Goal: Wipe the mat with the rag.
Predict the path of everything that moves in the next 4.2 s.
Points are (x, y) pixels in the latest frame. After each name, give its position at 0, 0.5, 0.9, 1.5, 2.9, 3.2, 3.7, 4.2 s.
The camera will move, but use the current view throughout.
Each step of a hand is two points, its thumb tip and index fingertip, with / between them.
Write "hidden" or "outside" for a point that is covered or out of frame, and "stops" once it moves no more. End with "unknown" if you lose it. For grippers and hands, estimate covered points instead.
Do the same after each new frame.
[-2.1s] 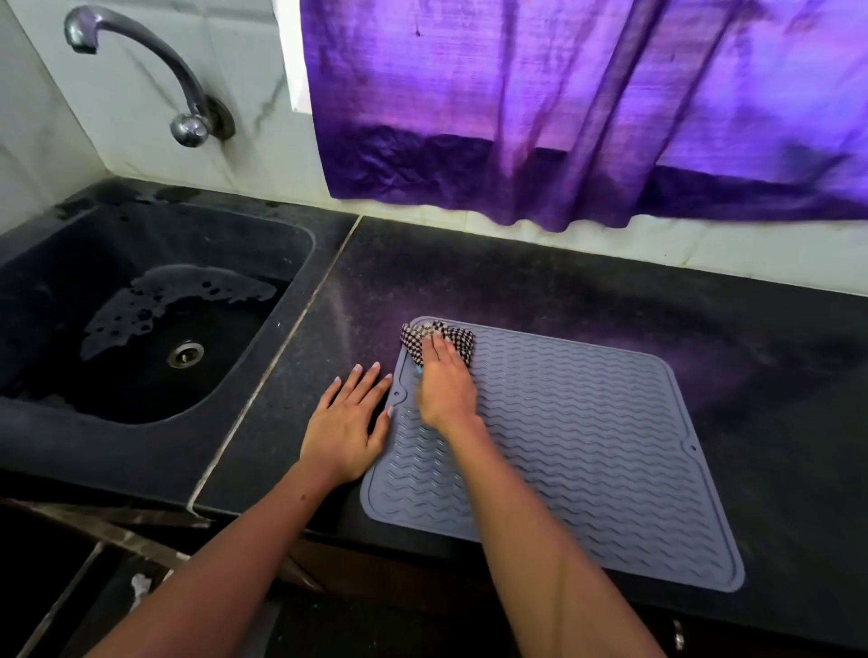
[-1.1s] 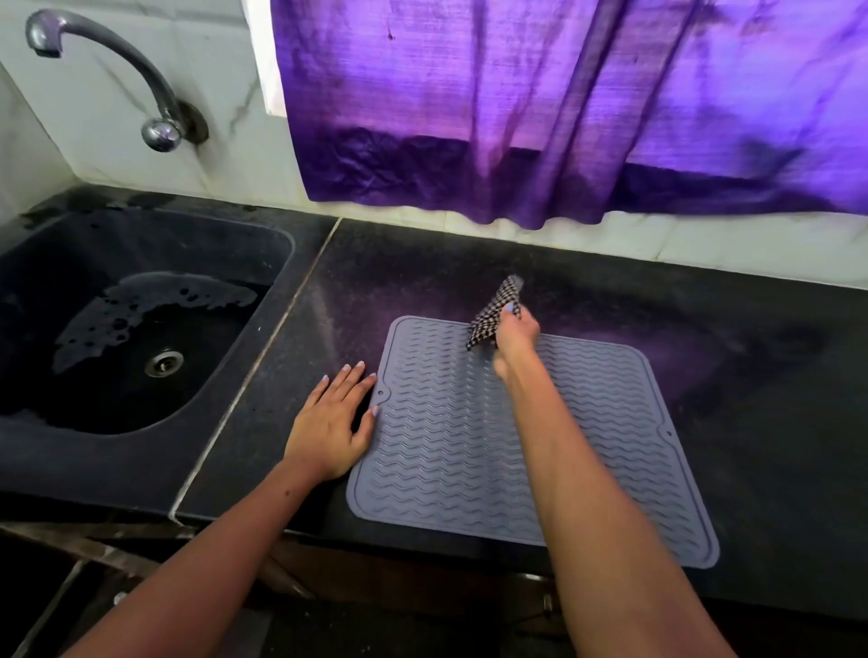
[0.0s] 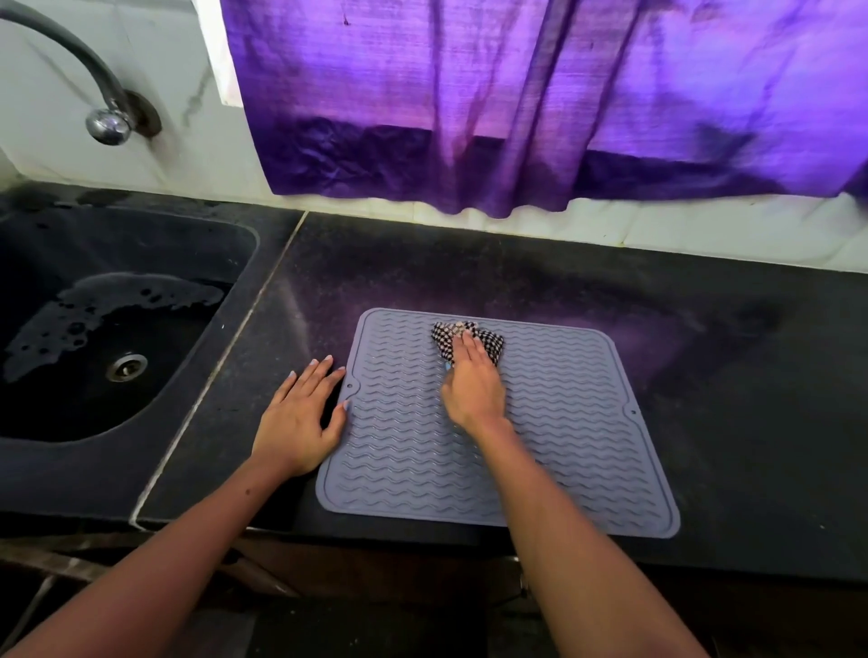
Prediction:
black-and-white checkered rag: (468, 342) (504, 306) (490, 343) (502, 354) (537, 378) (597, 354) (530, 378) (549, 393)
right hand: (450, 369)/(461, 326) (511, 328)/(509, 301) (490, 358)/(491, 334) (492, 380)/(498, 338) (523, 407)/(529, 361) (597, 358)/(604, 342) (525, 401)/(525, 365) (539, 424)/(545, 376)

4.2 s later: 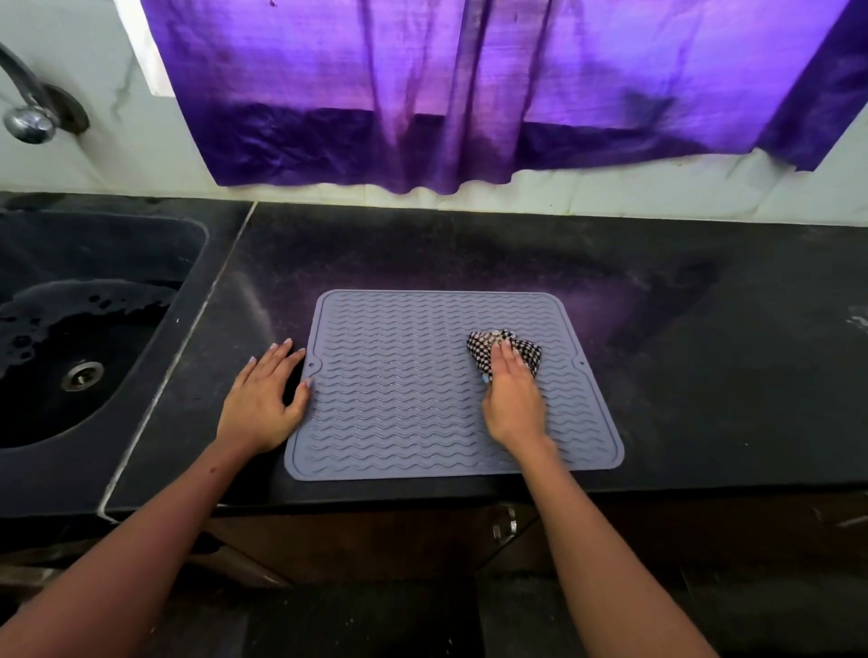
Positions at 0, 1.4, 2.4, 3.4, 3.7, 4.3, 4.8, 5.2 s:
black-and-white checkered rag: (503, 353) (526, 366) (533, 383) (552, 367) (551, 361) (571, 381) (514, 399) (521, 389)
right hand: (495, 383)/(498, 337) (524, 392)/(529, 350) (554, 379)/(566, 357) (533, 388)/(558, 356) (554, 380)/(561, 354) (568, 410)/(571, 372) (503, 436)/(514, 385) (519, 383)/(527, 360)

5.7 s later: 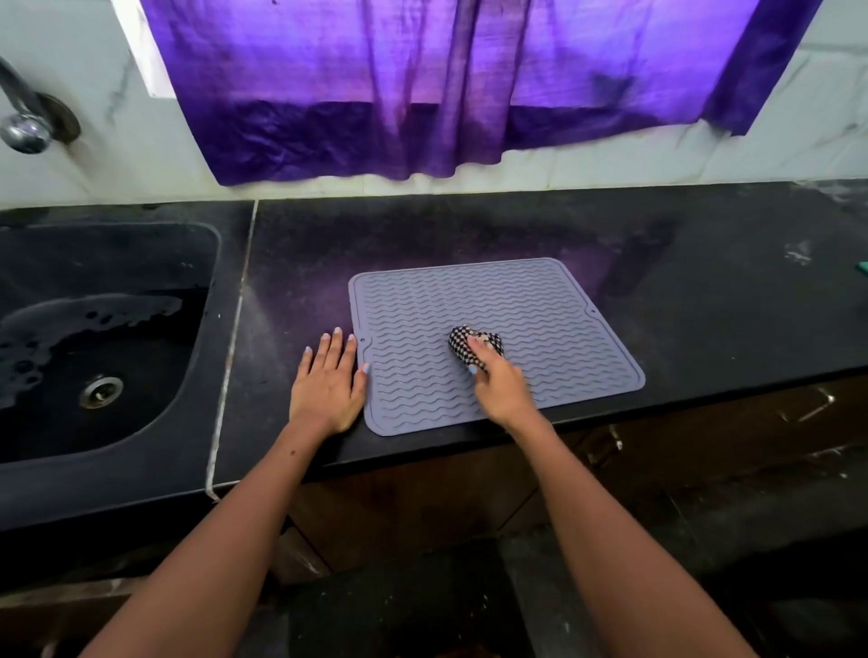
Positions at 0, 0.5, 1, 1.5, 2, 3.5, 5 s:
black-and-white checkered rag: (475, 345) (432, 351) (433, 315) (399, 341) (385, 359) (390, 308) (392, 280)
left hand: (362, 363)/(346, 334) (359, 363)/(348, 334) (357, 362)/(348, 334) (356, 363)/(348, 332) (350, 363)/(343, 331) (359, 337)/(345, 307) (366, 335)/(350, 308)
right hand: (476, 370)/(470, 333) (424, 388)/(426, 338) (434, 327)/(444, 301) (400, 342)/(394, 317) (371, 408)/(376, 346) (384, 327)/(377, 296) (388, 295)/(382, 269)

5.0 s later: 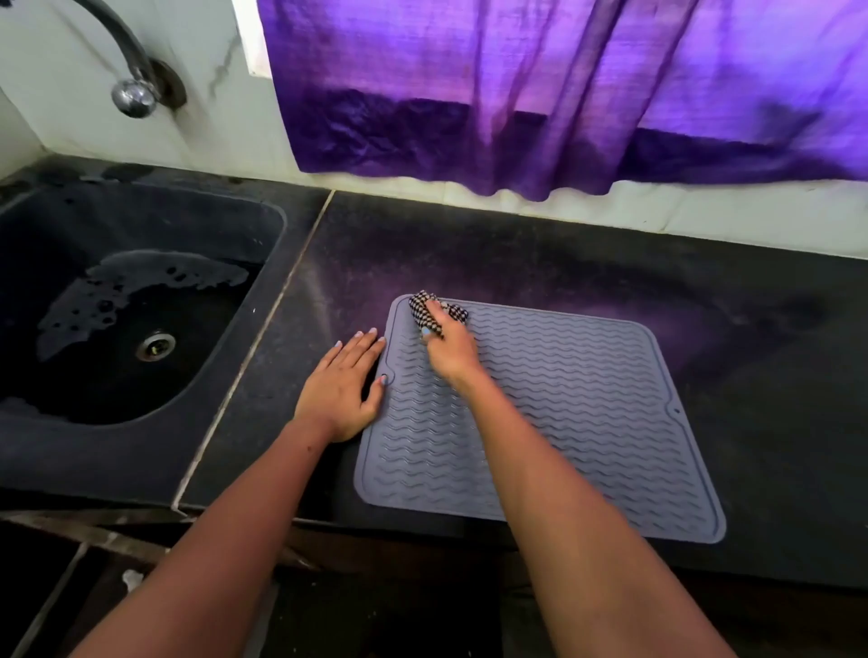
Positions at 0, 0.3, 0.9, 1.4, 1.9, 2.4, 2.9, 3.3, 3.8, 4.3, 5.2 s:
black-and-white checkered rag: (435, 313) (508, 281) (525, 312) (518, 341) (543, 367) (610, 350) (576, 367) (630, 387) (664, 380) (659, 395) (702, 440)
right hand: (426, 330)/(429, 298) (505, 299)/(519, 271) (531, 308)/(538, 292) (505, 360)/(516, 326) (523, 390)/(542, 352) (612, 352)/(627, 329) (572, 387)/(574, 352) (606, 410)/(621, 371) (673, 374)/(679, 359) (640, 414)/(652, 379) (711, 432)/(718, 414)

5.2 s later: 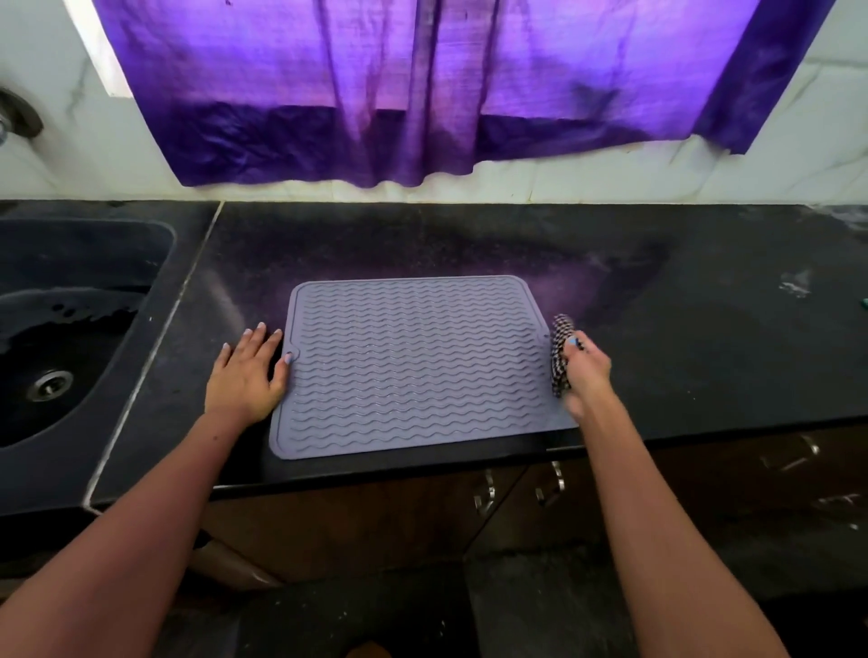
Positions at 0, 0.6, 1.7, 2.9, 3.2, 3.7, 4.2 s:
black-and-white checkered rag: (562, 351) (479, 354) (415, 342) (377, 372) (341, 389) (375, 361) (311, 392)
left hand: (286, 358)/(275, 332) (288, 371)/(273, 345) (282, 370)/(272, 346) (279, 369)/(273, 343) (278, 370)/(272, 343) (279, 369)/(274, 343) (272, 371)/(274, 340)
right hand: (564, 342)/(571, 330) (467, 378)/(478, 342) (408, 367)/(427, 328) (378, 369)/(373, 344) (330, 428)/(333, 369) (378, 350)/(377, 332) (296, 428)/(293, 376)

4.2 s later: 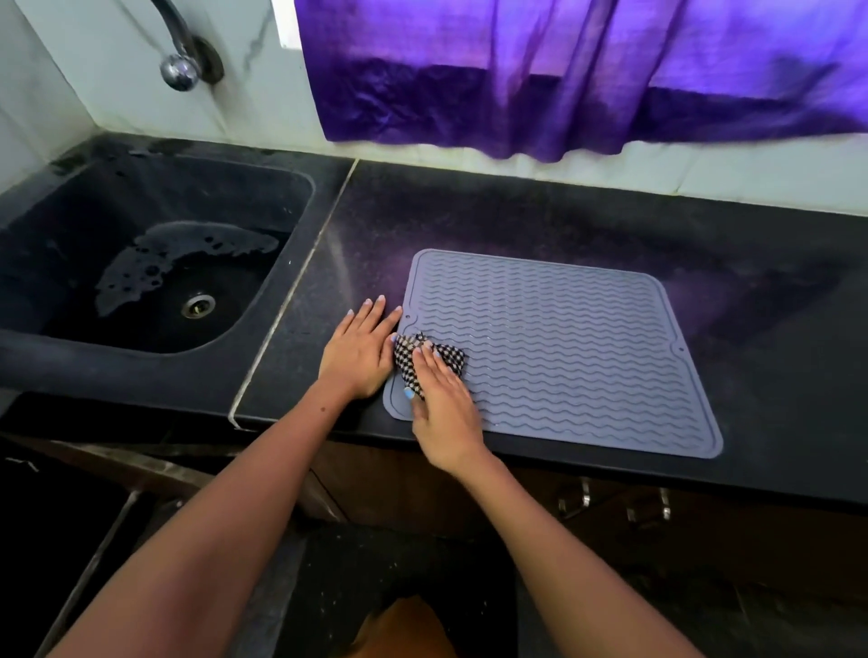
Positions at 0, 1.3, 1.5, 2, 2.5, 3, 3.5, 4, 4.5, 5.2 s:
black-and-white checkered rag: (429, 360) (487, 316) (483, 315) (523, 308) (547, 290) (590, 290) (589, 308) (637, 312) (683, 295) (695, 325)
left hand: (390, 332)/(395, 302) (404, 333)/(397, 301) (400, 332)/(396, 301) (404, 333)/(397, 303) stops
right hand: (410, 391)/(413, 341) (472, 349)/(480, 300) (491, 316)/(488, 294) (502, 335)/(521, 293) (545, 309)/(556, 277) (601, 280)/(600, 270) (570, 322)/(585, 292) (618, 325)/(645, 301) (683, 315)/(698, 289) (688, 345)/(714, 311)

